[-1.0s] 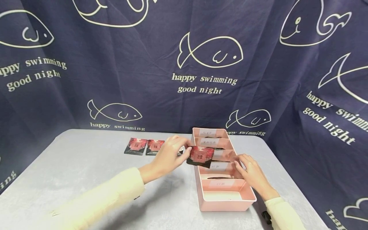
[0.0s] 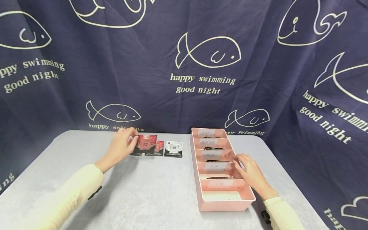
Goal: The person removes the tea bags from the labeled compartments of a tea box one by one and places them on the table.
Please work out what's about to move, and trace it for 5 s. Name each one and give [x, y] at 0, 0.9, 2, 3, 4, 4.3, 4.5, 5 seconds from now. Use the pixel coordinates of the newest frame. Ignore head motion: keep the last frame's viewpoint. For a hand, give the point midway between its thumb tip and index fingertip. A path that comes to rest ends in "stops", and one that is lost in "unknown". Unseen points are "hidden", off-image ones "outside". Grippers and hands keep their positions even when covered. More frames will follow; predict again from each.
red and black tea bag: [144, 144] [115, 143] [113, 143] [113, 144] [113, 148] stops
left hand: [140, 137] [106, 135] [104, 135] [105, 136] [116, 132] [130, 136] [143, 140] [172, 153]

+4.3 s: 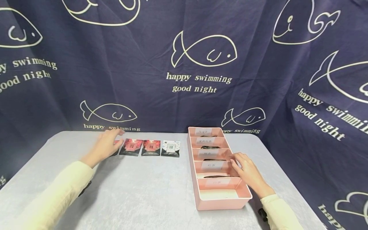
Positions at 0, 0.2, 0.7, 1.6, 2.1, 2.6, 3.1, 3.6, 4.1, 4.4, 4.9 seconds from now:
red and black tea bag: [215, 176] [215, 176] [215, 176] [215, 176] [215, 176] [215, 176] [220, 177] [220, 176] [220, 174] [218, 171] [213, 160]
left hand: [126, 136] [140, 141] [169, 153] [203, 168] [215, 177] [217, 179] [216, 180] [216, 180] [216, 173] [214, 167] [207, 153]

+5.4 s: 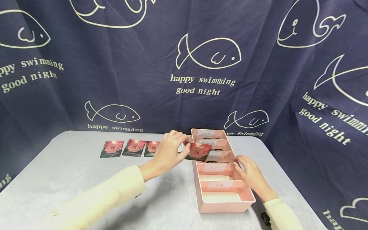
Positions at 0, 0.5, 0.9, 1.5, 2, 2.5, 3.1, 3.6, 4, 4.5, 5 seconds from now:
red and black tea bag: [198, 152] [183, 152] [178, 164] [176, 169] [175, 168] [176, 168] [178, 174] stops
left hand: [192, 145] [177, 147] [173, 158] [171, 163] [170, 161] [170, 159] [172, 158] [184, 156] [194, 157] [207, 160] [212, 161]

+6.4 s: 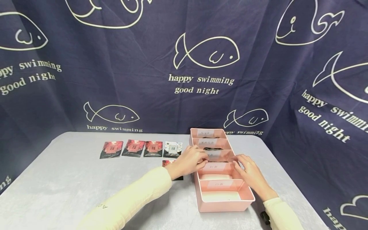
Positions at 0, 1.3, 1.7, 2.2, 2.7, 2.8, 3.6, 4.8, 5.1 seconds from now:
green and black tea bag: [215, 160] [213, 156] [212, 153] [203, 149] [181, 149] [177, 150] [151, 164] [150, 168] [150, 169]
left hand: [211, 162] [207, 151] [206, 146] [197, 142] [174, 143] [171, 144] [146, 155] [145, 159] [146, 160]

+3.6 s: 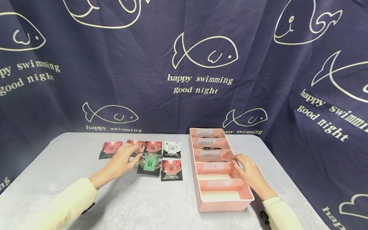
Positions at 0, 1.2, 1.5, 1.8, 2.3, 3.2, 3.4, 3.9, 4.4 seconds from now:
left hand: [145, 155] [144, 159] [145, 160] [145, 159] [152, 152] [183, 159] [190, 158] [205, 159] [212, 160]

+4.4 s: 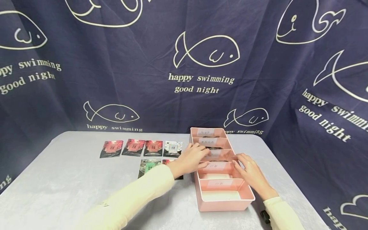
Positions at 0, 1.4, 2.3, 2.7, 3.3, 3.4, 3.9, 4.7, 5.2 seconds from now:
green and black tea bag: hidden [216, 158] [207, 147] [198, 147] [173, 148] [169, 150] [147, 157] [126, 166] [126, 168]
left hand: [213, 160] [213, 157] [205, 141] [195, 141] [168, 142] [164, 143] [142, 148] [123, 156] [121, 158]

